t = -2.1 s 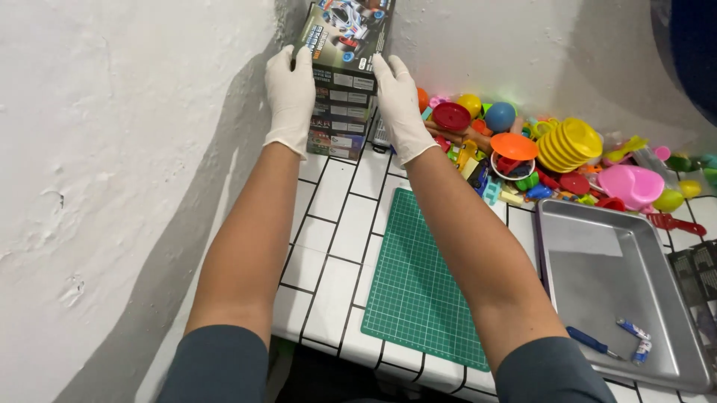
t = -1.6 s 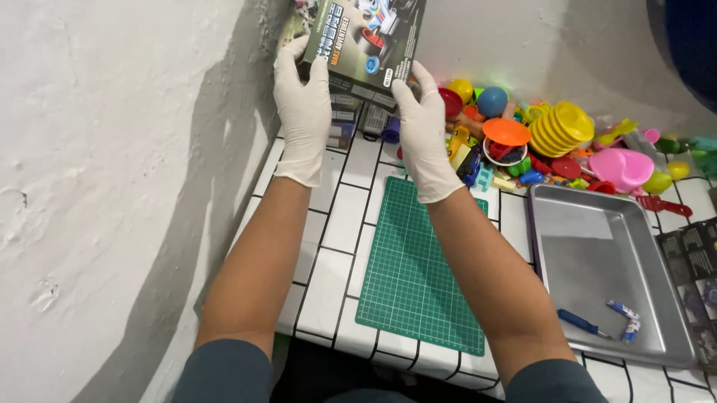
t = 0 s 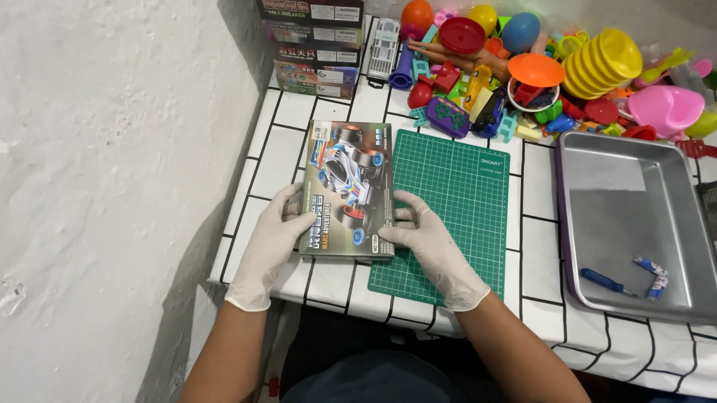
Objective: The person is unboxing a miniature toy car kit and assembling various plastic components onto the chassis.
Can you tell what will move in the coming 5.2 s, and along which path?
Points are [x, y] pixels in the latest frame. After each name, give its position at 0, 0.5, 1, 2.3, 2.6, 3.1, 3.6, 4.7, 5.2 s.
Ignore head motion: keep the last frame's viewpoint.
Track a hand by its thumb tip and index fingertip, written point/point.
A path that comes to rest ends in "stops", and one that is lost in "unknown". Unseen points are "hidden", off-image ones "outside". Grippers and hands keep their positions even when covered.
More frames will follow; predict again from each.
printed toy car box lid: [348, 188] [349, 185] [355, 183] [282, 179] stops
gray cardboard box base: hidden hidden hidden [588, 172] [693, 185] [651, 172] [634, 169] [373, 162] [280, 179]
black plastic car chassis: hidden hidden hidden [543, 202] [648, 212] [598, 225] [587, 231] stops
red plastic car body: hidden hidden hidden [590, 183] [700, 198] [628, 197] [581, 187] stops
white-backed sticker sheet: hidden hidden hidden [567, 142] [686, 163] [641, 185] [603, 204] stops
left hand: [324, 214]/[306, 181] [318, 212]/[302, 180] [350, 267]/[333, 180] [294, 239]/[316, 265] [302, 255]/[328, 293] [350, 255]/[375, 253] [367, 254]/[388, 249] [341, 255]/[317, 197] [250, 240]/[226, 202]
right hand: [376, 236]/[396, 196] [381, 232]/[400, 196] [397, 207]/[401, 193] [655, 210]/[635, 186] outside [656, 210]/[694, 186] [628, 219]/[672, 197] [422, 232]/[425, 181] [314, 250]/[330, 189]

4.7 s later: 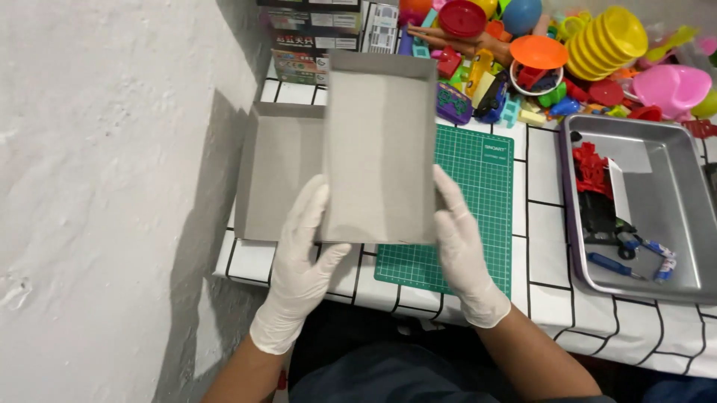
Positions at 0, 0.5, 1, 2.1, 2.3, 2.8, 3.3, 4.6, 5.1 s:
printed toy car box lid: [280, 174] [280, 174] [290, 166] [294, 159] [297, 156] [299, 153] [297, 152] [309, 154] [316, 157]
gray cardboard box base: [380, 149] [287, 170] [289, 161] [292, 156] [295, 153] [297, 152] [296, 150] [308, 153] [314, 155]
left hand: [350, 244]/[324, 186] [257, 232]/[231, 194] [255, 218]/[232, 188] [249, 212]/[235, 200] [251, 211]/[237, 202] [255, 208]/[241, 200] [329, 220]/[320, 201] [333, 216]/[325, 216] [333, 225]/[330, 219]
right hand: [432, 218]/[433, 167] [321, 240]/[336, 178] [322, 231]/[331, 181] [321, 231]/[338, 207] [327, 229]/[339, 198] [326, 218]/[338, 195] [335, 220]/[333, 208] [347, 221]/[345, 216] [349, 215]/[347, 204]

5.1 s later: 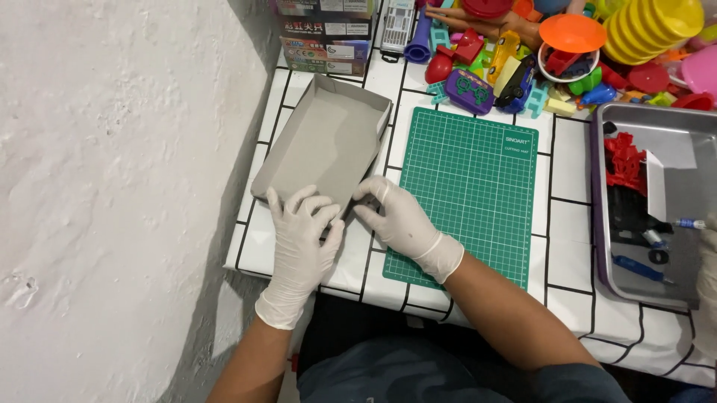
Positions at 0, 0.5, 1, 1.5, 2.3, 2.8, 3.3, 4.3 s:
printed toy car box lid: [325, 149] [335, 151] [299, 156] stops
gray cardboard box base: [323, 147] [333, 150] [297, 153] stops
black plastic car chassis: [629, 213] [629, 213] [629, 213] [625, 210] [622, 208] [647, 207] [667, 217] [542, 199]
left hand: [341, 219]/[338, 213] [349, 228]/[338, 220] [338, 222]/[326, 215] [451, 238]/[440, 181] [446, 174]/[437, 150] [444, 176]/[439, 152] [437, 183]/[438, 164] [480, 205]/[478, 172]
right hand: [357, 209]/[355, 198] [383, 168]/[379, 166] [403, 214]/[395, 186] [589, 220]/[588, 206] [615, 212]/[642, 206] [673, 211]/[663, 211] [675, 249]/[677, 227] [561, 214]/[549, 192]

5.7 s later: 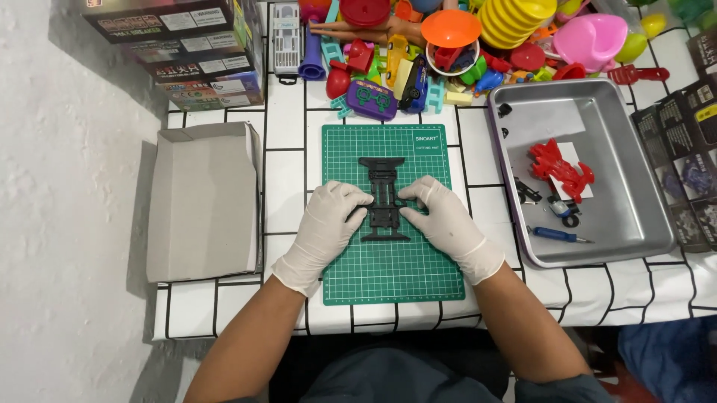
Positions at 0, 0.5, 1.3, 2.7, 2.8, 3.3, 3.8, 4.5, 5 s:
small black toy wheel: hidden hidden [530, 162] [510, 106] [509, 105] [453, 144] [398, 154] [402, 157] [404, 164]
left hand: [365, 208]/[370, 204] [369, 202]/[372, 196] [452, 189]/[457, 168] [435, 169]/[437, 158] [452, 169]/[455, 159] [453, 160]/[448, 133] [393, 158]/[391, 140] [405, 169]/[400, 145] [404, 173]/[403, 151]
right hand: [404, 210]/[400, 197] [492, 158]/[491, 149] [530, 174]/[528, 154] [511, 113]/[514, 100] [505, 116]/[509, 102] [446, 150]/[456, 127] [406, 157]/[400, 144] [408, 161]/[413, 144] [404, 169]/[409, 158]

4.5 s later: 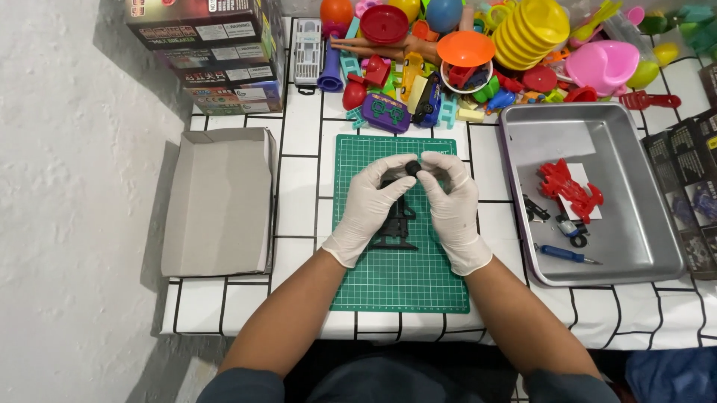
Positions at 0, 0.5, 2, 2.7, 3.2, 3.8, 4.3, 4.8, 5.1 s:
small black toy wheel: [412, 168] [415, 175] [443, 148] [427, 145] stops
small black toy wheel: hidden hidden hidden hidden [532, 213] [560, 219] [535, 236] [456, 233] [452, 233]
left hand: [415, 179]/[412, 156] [414, 182]/[414, 162] [370, 152]/[373, 137] [384, 163]/[384, 143] [519, 199]/[516, 196] [531, 196]/[524, 191] [523, 236]/[523, 220] [448, 231]/[455, 216] [445, 233]/[451, 217]
right hand: [419, 172]/[424, 156] [414, 180]/[419, 169] [442, 153]/[444, 139] [457, 163]/[453, 147] [523, 221]/[521, 205] [554, 227]/[562, 207] [525, 244]/[542, 221] [451, 243]/[461, 222] [446, 243]/[456, 220]

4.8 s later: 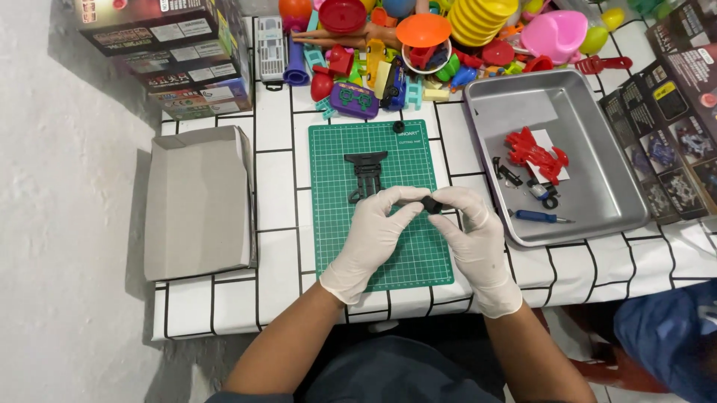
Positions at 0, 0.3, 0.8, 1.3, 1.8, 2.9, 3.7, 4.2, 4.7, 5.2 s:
small black toy wheel: [431, 205] [428, 205] [428, 210] [423, 212] [410, 193] [400, 142] stops
small black toy wheel: hidden hidden hidden hidden hidden hidden hidden [533, 175] [560, 175] [500, 194]
left hand: [424, 204]/[429, 189] [421, 207]/[425, 190] [428, 216]/[427, 195] [424, 213]/[425, 199] [406, 190]/[415, 180] [348, 152]/[347, 128] [390, 168]/[396, 152] [508, 211]/[501, 204] [511, 199]/[513, 196] [489, 196]/[495, 173]
right hand: [428, 216]/[436, 195] [424, 217]/[430, 193] [434, 217]/[435, 198] [429, 215]/[428, 210] [413, 194]/[415, 187] [394, 149]/[389, 125] [500, 165]/[491, 160] [532, 184]/[531, 178] [560, 184]/[563, 172] [499, 203]/[510, 180]

